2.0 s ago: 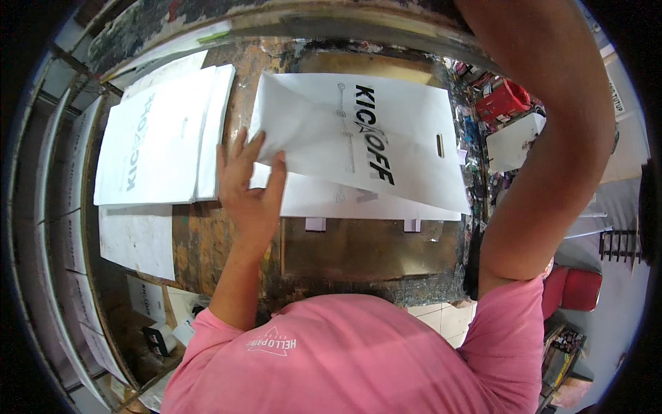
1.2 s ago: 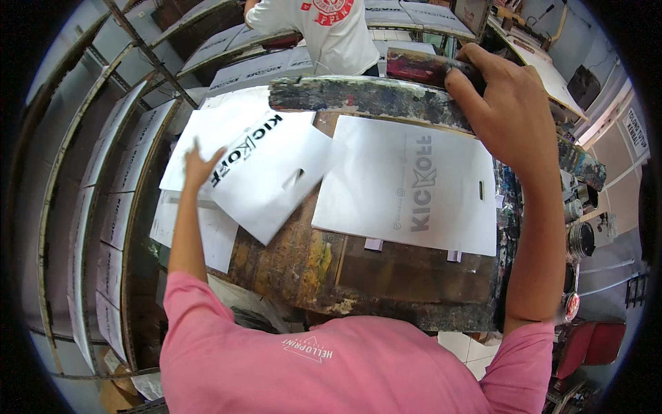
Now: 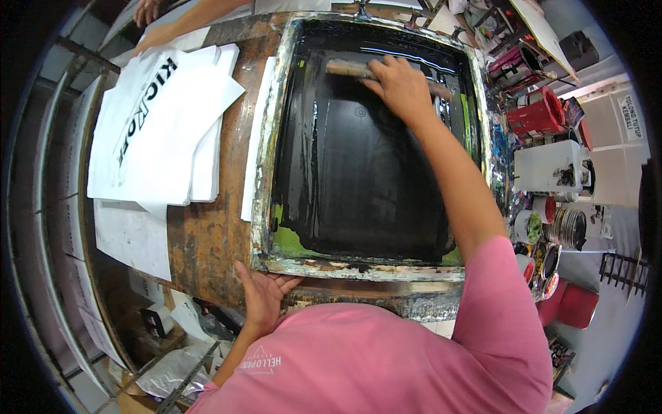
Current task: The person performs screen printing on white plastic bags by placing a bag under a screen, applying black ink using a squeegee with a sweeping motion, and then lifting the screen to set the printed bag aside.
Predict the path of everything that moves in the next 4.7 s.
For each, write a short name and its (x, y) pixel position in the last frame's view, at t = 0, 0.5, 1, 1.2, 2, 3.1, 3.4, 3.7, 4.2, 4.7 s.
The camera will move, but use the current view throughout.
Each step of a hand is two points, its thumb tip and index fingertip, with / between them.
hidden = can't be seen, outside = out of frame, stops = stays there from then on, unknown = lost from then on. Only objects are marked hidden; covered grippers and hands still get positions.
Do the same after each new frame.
ink-stained screen printing frame: (372, 150) (383, 157) (432, 215) (459, 213) (486, 101) (366, 81) (374, 118) (312, 170) (367, 225) (384, 158)
wooden-handled squeegee: (389, 79) (398, 231) (458, 236) (524, 166) (568, 55) (541, 49) (507, 158) (502, 213) (462, 240) (408, 189)
white KICKOFF plastic bag: (257, 140) (257, 140) (257, 140) (257, 140) (393, 163) (184, 154) (136, 185) stops
left hand: (233, 261)/(278, 250) (234, 253)/(281, 240) (150, 299)/(221, 227) (281, 239)/(245, 177) (295, 155)/(267, 113) (158, 114)/(132, 97) (282, 300)/(268, 195) (243, 358)/(260, 222) (166, 290)/(257, 230) (248, 253)/(290, 242)
right hand: (365, 85)/(373, 70) (369, 235)/(383, 218) (407, 249)/(451, 218) (494, 180)/(510, 129) (568, 43)/(548, 17) unknown

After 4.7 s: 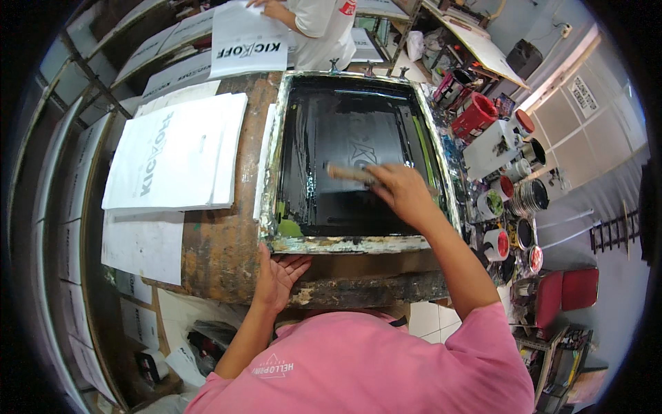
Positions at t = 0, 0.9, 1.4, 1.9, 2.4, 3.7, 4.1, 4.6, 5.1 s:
ink-stained screen printing frame: (357, 160) (354, 170) (356, 170) (365, 148) (340, 78) (344, 162) (351, 164) stops
wooden-handled squeegee: (378, 180) (364, 165) (373, 219) (384, 150) (373, 46) (378, 217) (364, 227) (354, 113) (372, 215)
white KICKOFF plastic bag: (265, 160) (265, 160) (265, 160) (265, 160) (349, 173) (198, 152) stops
left hand: (258, 243)/(291, 243) (257, 253)/(287, 253) (263, 243)/(294, 243) (273, 243)/(281, 204) (325, 204)/(296, 176) (236, 246)/(287, 237) (249, 255)/(286, 256) (249, 259)/(286, 259) (249, 253)/(288, 249)
right hand: (375, 188)/(368, 168) (349, 172)/(354, 160) (358, 227)/(368, 213) (381, 164)/(393, 139) (383, 35)/(405, 48) (370, 232)/(370, 202) (353, 245)/(351, 220) (339, 120)/(344, 111) (359, 223)/(365, 210)

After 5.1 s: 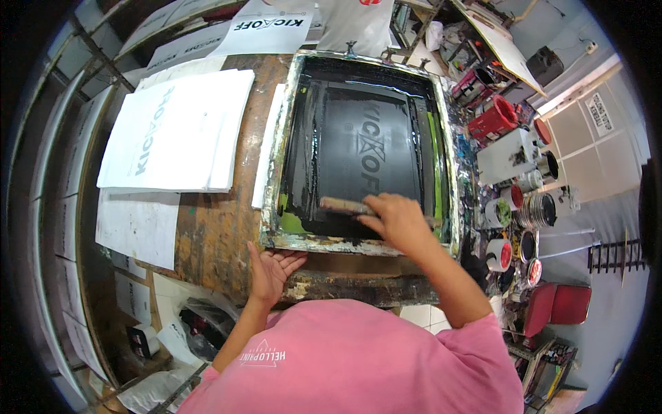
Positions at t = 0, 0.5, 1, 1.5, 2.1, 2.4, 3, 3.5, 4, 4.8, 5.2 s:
ink-stained screen printing frame: (362, 153) (388, 149) (359, 74) (351, 78) (343, 83) (351, 83) (355, 158) (355, 155) (362, 155) (378, 127) (378, 72)
wooden-handled squeegee: (378, 212) (407, 152) hidden hidden (427, 53) (425, 56) (372, 115) (373, 121) (378, 229) (419, 103) (424, 69)
white KICKOFF plastic bag: (267, 145) (267, 145) (267, 145) (364, 147) (231, 170) (202, 148) (190, 146) (190, 146) (190, 146) hidden hidden
left hand: (245, 242)/(286, 238) (169, 252)/(255, 195) (318, 235)/(282, 194) (291, 159)/(279, 138) (148, 171)/(138, 147) (184, 142)/(152, 124) (256, 239)/(289, 241) (243, 244)/(285, 248) (245, 238)/(286, 241) (310, 226)/(276, 178) (320, 223)/(285, 186)
right hand: (363, 220)/(370, 206) (400, 174)/(419, 151) (434, 11)/(456, 37) unknown

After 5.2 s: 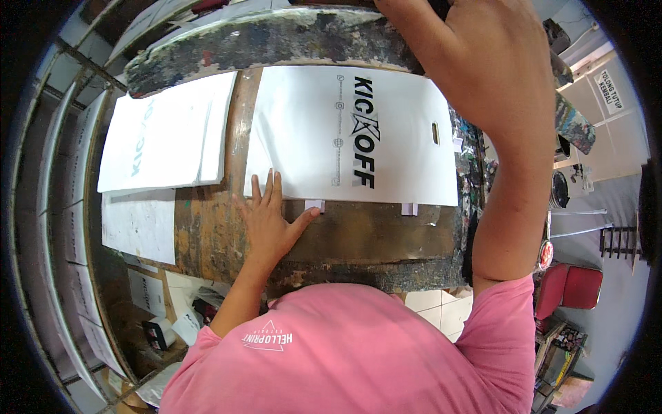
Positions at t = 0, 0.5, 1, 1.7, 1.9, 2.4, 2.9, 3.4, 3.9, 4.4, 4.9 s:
ink-stained screen printing frame: (331, 39) (330, 23) (348, 44) (357, 134) (356, 133) (357, 135) (370, 134) (370, 91) outside (328, 21) (355, 123)
wooden-handled squeegee: (393, 30) outside (397, 10) (369, 211) (367, 144) (361, 88) (395, 209) (426, 45) outside outside (397, 170)
white KICKOFF plastic bag: (352, 135) (319, 131) (188, 142) (188, 29) (188, 29) (188, 29) (188, 29) hidden hidden hidden hidden
white KICKOFF plastic bag: hidden (255, 134) (255, 134) (255, 134) (255, 134) (255, 134) (255, 134) (255, 134) (359, 125) (234, 150) (175, 129)
left hand: (314, 208)/(276, 172) (214, 156)/(203, 134) (157, 145)/(134, 132) (244, 232)/(282, 235) (239, 237)/(284, 239) (239, 238)/(284, 234) (207, 250)/(269, 221) (306, 217)/(271, 180) (272, 148)/(253, 127) (139, 164)/(128, 151) (169, 233)/(233, 197)
right hand: outside/(433, 18) outside (406, 17)/outside (351, 225)/(351, 200) (351, 158)/(351, 135) (345, 94)/(355, 88) (365, 217)/(380, 192) (400, 41)/(431, 32) outside outside (387, 183)/(389, 135)

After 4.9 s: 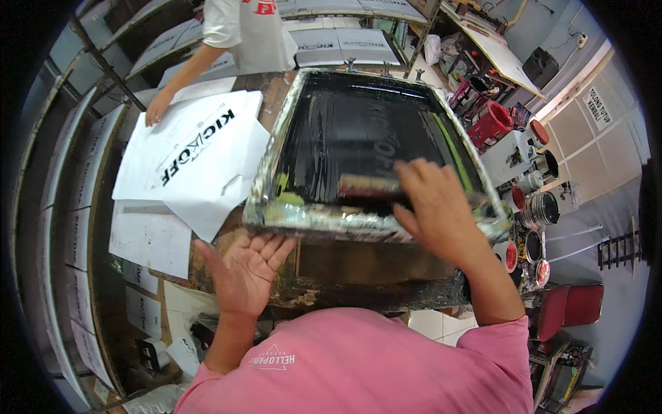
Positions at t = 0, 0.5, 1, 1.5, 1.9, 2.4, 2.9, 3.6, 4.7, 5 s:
ink-stained screen printing frame: (372, 153) (364, 167) (365, 170) (372, 172) (378, 162) (361, 93) (348, 70) (366, 94) (363, 166) (365, 165)
wooden-handled squeegee: (405, 193) (377, 104) (376, 164) (382, 224) (396, 211) (400, 60) (389, 42) (401, 79) (371, 138) (367, 116)
white KICKOFF plastic bag: (277, 162) (277, 162) (277, 162) (277, 162) (277, 162) (277, 162) (368, 161) (222, 176) (173, 132) (173, 132)
left hand: (199, 237)/(260, 214) (247, 245)/(281, 254) (237, 243)/(279, 255) (245, 238)/(282, 244) (208, 241)/(259, 224) (316, 241)/(285, 211) (301, 175)/(289, 159) (156, 168)/(138, 154) (242, 251)/(283, 261) (242, 252)/(285, 257)
right hand: (397, 204)/(399, 164) (367, 106)/(363, 95) (358, 172)/(365, 159) (361, 232)/(374, 218) (375, 221)/(387, 197) (398, 52)/(428, 70) (390, 25)/(418, 45) (407, 87)/(425, 65) (357, 146)/(359, 132) (354, 123)/(364, 118)

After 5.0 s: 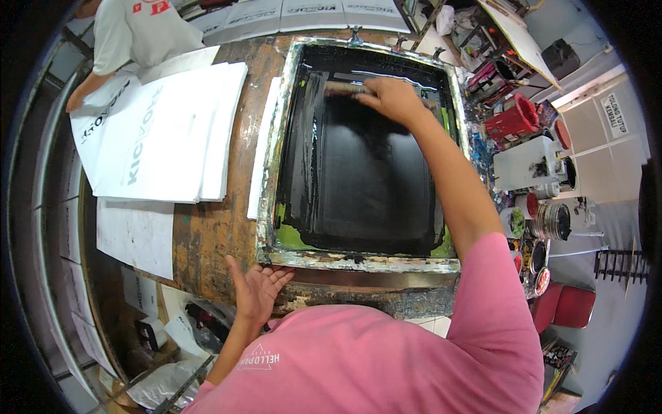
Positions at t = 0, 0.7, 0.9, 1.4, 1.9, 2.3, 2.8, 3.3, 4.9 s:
ink-stained screen printing frame: (367, 155) (392, 180) (408, 161) (406, 50) (418, 63) (445, 100) (396, 97) (370, 156) (376, 173)
wooden-handled squeegee: (372, 93) (412, 223) (454, 129) (466, 107) (479, 78) (491, 50) (469, 52) (386, 185) (391, 245)
white KICKOFF plastic bag: (262, 147) (262, 147) (262, 147) (262, 147) (366, 158) (337, 148) (182, 165) (173, 165) hidden
left hand: (225, 256)/(274, 255) (175, 296)/(241, 234) (278, 264)/(257, 187) (323, 239)/(285, 195) (332, 215)/(295, 180) (228, 169)/(217, 145) (128, 170)/(110, 155) (227, 259)/(265, 250) (216, 256)/(259, 246)
right hand: (357, 102)/(369, 95) (394, 237)/(416, 208) (437, 149)/(465, 122) (500, 3)/(513, 64) (504, 1)/(518, 66) (493, 18)/(511, 78) (466, 56)/(494, 14) (387, 197)/(376, 176) (367, 257)/(378, 238)

